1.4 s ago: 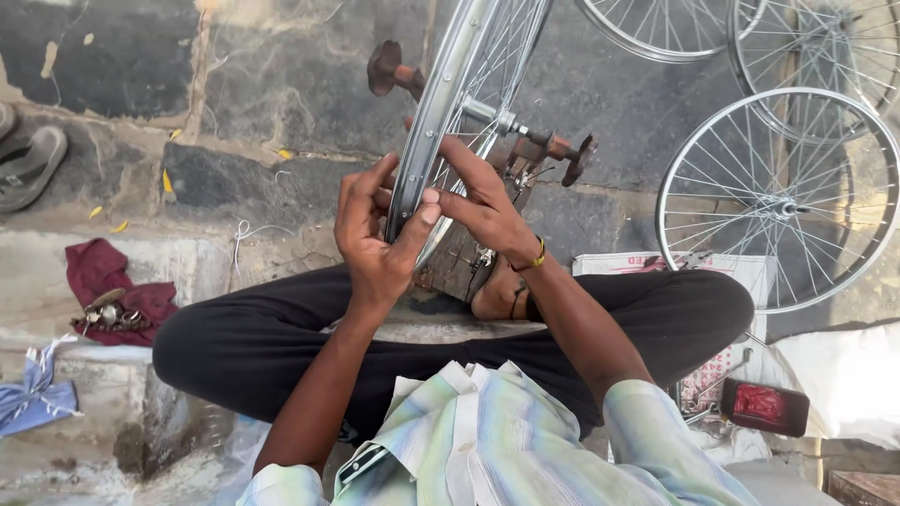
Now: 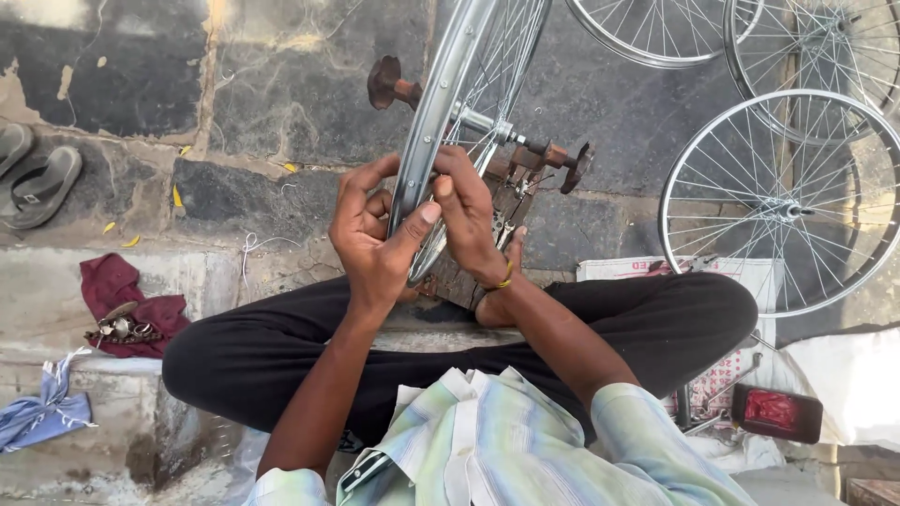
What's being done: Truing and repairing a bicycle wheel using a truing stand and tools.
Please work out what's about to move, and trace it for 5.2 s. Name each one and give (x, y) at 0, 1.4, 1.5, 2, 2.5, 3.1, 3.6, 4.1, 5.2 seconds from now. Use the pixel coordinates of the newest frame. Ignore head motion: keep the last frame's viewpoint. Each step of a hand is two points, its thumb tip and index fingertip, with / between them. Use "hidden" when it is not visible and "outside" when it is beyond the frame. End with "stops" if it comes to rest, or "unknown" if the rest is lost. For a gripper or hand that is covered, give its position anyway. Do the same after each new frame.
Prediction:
silver spoked bicycle wheel: (471, 118) (476, 118) (474, 115) (471, 116) (475, 126) (479, 119) (464, 146) (469, 135) (459, 136)
small round metal spoke wrench: hidden hidden hidden hidden hidden (444, 197) (472, 156) hidden hidden
left hand: (430, 205)/(397, 160) (429, 218)/(399, 173) (430, 219)/(406, 183) (432, 225)/(407, 174) (428, 224)/(395, 173) (436, 214)/(407, 173) (461, 182)/(417, 113) (365, 253)/(375, 252) (427, 194)/(389, 146)
right hand: (436, 184)/(428, 154) (432, 201)/(419, 158) (430, 207)/(406, 161) (419, 208)/(431, 182) (430, 195)/(439, 164) (424, 196)/(432, 173) (469, 181)/(476, 162) (467, 239)/(491, 261) (469, 234)/(490, 258)

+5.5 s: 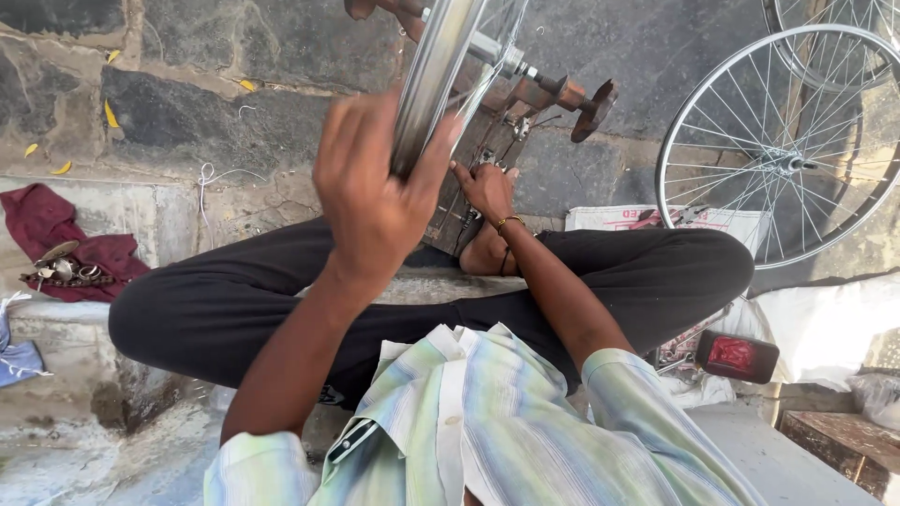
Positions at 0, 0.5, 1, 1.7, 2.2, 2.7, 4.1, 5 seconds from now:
silver spoked bicycle wheel: (461, 53) (447, 50) (455, 36) (485, 37) (489, 43) (488, 53) (482, 60) (475, 67)
small round metal spoke wrench: hidden hidden (419, 183) (432, 152) (441, 155) hidden (476, 228) (461, 173)
left hand: (454, 134)/(411, 105) (407, 232)/(392, 228) (420, 225)/(375, 172) (426, 178)/(388, 131) (432, 177)/(401, 133) (432, 178)/(410, 139) (405, 159)/(401, 152) (402, 128)/(400, 125)
right hand: (455, 165)/(477, 192) (450, 168)/(474, 189) (417, 213)/(409, 177) (403, 153)/(408, 123) (422, 149)/(429, 129) (428, 159)/(412, 111) (478, 226)/(487, 215) (458, 184)/(462, 176)

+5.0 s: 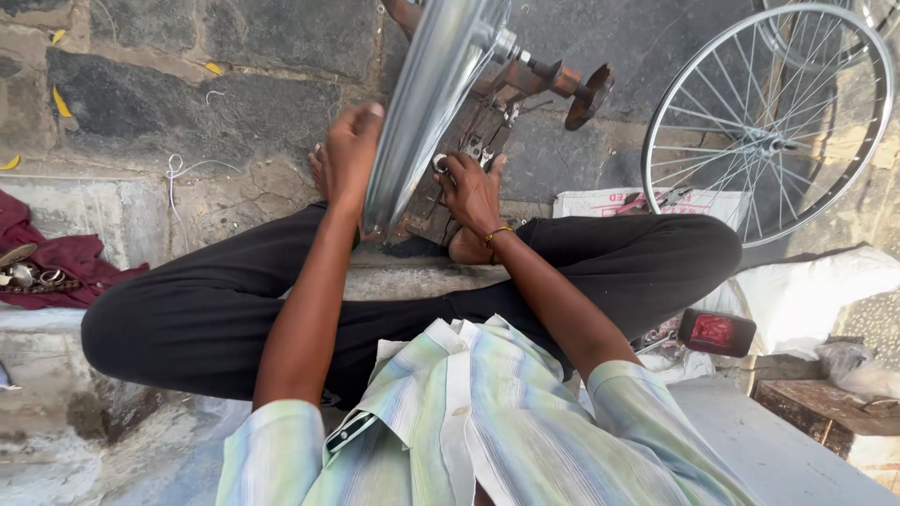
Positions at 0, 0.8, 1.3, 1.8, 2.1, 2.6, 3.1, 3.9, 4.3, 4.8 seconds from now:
silver spoked bicycle wheel: (453, 49) (434, 53) (434, 53) (441, 56) (442, 30) (463, 47) (473, 46) (485, 48) (481, 55) (459, 38)
small round metal spoke wrench: (440, 163) (438, 162) (436, 163) (440, 161) (399, 193) hidden hidden (440, 140) (428, 138) (412, 134)
left hand: (376, 116)/(373, 112) (410, 233)/(387, 215) (406, 229)/(393, 219) (328, 238)/(310, 193) (398, 232)/(356, 179) (408, 200)/(367, 162) (425, 186)/(402, 133) (424, 199)/(379, 135) (411, 204)/(378, 158) (400, 207)/(371, 142)
right hand: (438, 174)/(441, 166) (438, 174)/(441, 164) (439, 174)/(440, 163) (437, 172)/(440, 165) (404, 216)/(405, 180) (392, 176)/(374, 128) (420, 153)/(408, 106) (430, 135)/(440, 99) (406, 179)/(390, 133) (403, 173)/(409, 143)

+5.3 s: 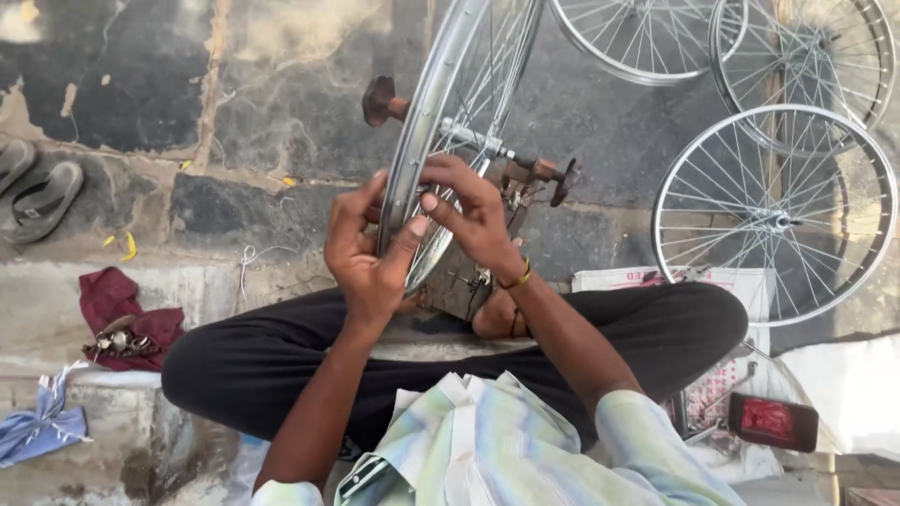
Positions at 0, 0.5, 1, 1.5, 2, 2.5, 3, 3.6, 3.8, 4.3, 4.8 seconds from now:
silver spoked bicycle wheel: (457, 131) (465, 139) (466, 145) (465, 148) (468, 144) (472, 149) (469, 146) (470, 159) (464, 159) (463, 164) (464, 156)
small round metal spoke wrench: (427, 195) hidden hidden hidden (449, 208) (450, 217) (467, 152) hidden hidden hidden (475, 264)
left hand: (427, 222)/(392, 179) (430, 223)/(410, 187) (429, 226)/(404, 191) (433, 220)/(420, 187) (431, 262)/(402, 210) (432, 240)/(403, 205) (451, 186)/(411, 118) (374, 275)/(382, 271) (413, 311)/(404, 299) (433, 306)/(420, 306) (412, 314)/(391, 290)
right hand: (429, 202)/(425, 169) (407, 219)/(423, 195) (431, 220)/(420, 168) (417, 216)/(428, 195) (442, 232)/(454, 202) (432, 222)/(428, 198) (463, 185)/(469, 165) (467, 246)/(491, 268) (464, 241)/(488, 266) (464, 245)/(487, 270) (471, 275)/(480, 264)

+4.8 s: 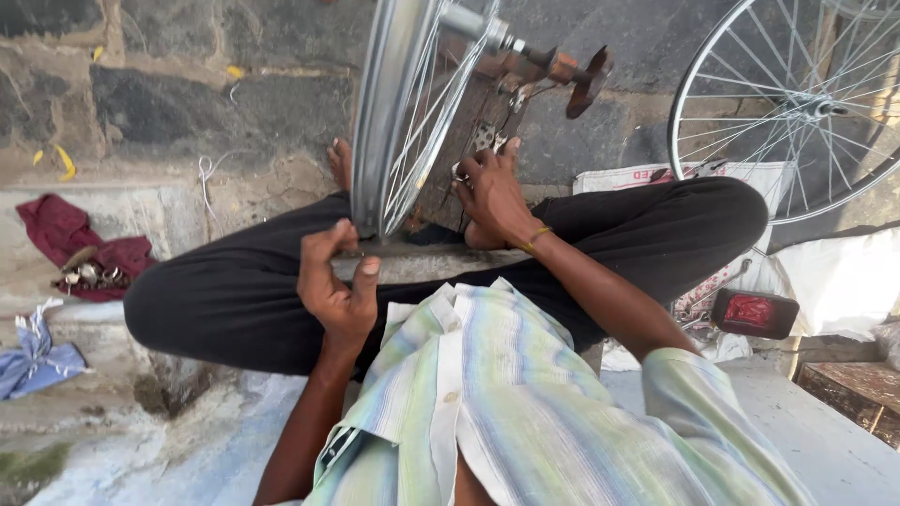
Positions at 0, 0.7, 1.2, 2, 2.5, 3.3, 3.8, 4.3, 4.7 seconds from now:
silver spoked bicycle wheel: (436, 35) (441, 40) (449, 56) (469, 39) (470, 36) (460, 52) (451, 52) (445, 36) (449, 43)
small round metal spoke wrench: (460, 171) (447, 175) (428, 179) hidden hidden hidden hidden hidden hidden
left hand: (385, 255)/(357, 226) (396, 206)/(357, 170) (410, 210)/(391, 153) (407, 197)/(363, 142) (399, 186)/(355, 136) (415, 186)/(388, 130) (329, 219)/(352, 192) (353, 211)/(358, 204) (417, 228)/(396, 213)
right hand: (456, 185)/(465, 172) (388, 194)/(353, 144) (418, 172)/(416, 146) (415, 141)/(431, 103) (405, 146)/(398, 106) (411, 179)/(419, 143) (505, 136)/(509, 135) (455, 134)/(485, 159) (455, 133)/(483, 161)

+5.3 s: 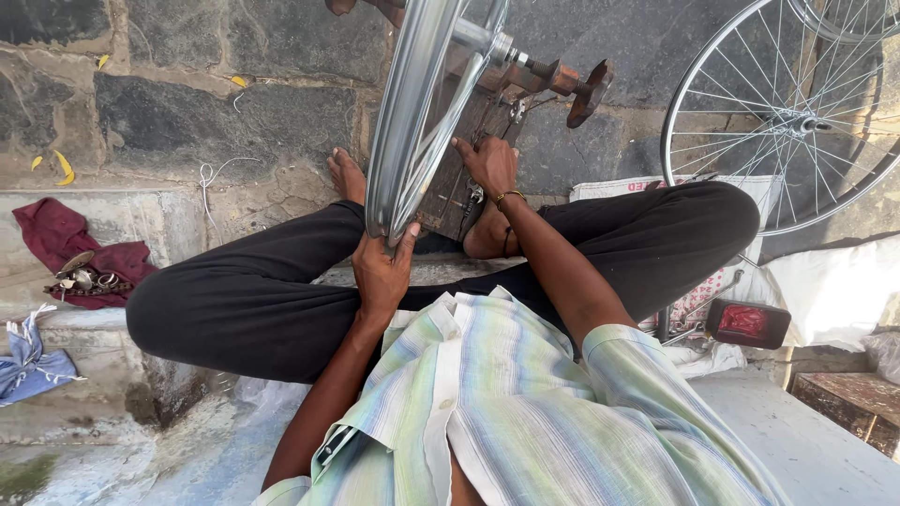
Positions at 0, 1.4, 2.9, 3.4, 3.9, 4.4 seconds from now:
silver spoked bicycle wheel: (447, 45) (451, 21) (467, 45) (469, 47) (458, 53) (467, 50)
small round metal spoke wrench: hidden (461, 153) (453, 142) (417, 145) hidden hidden
left hand: (415, 228)/(404, 227) (394, 240)/(367, 210) (419, 210)/(342, 133) (413, 191)/(366, 134) (405, 204)/(372, 156) (418, 200)/(398, 137)
right hand: (453, 140)/(479, 169) (457, 166)/(466, 159) (427, 174)/(456, 141) (404, 163)/(377, 111) (394, 188)/(366, 114) (423, 164)/(426, 136)

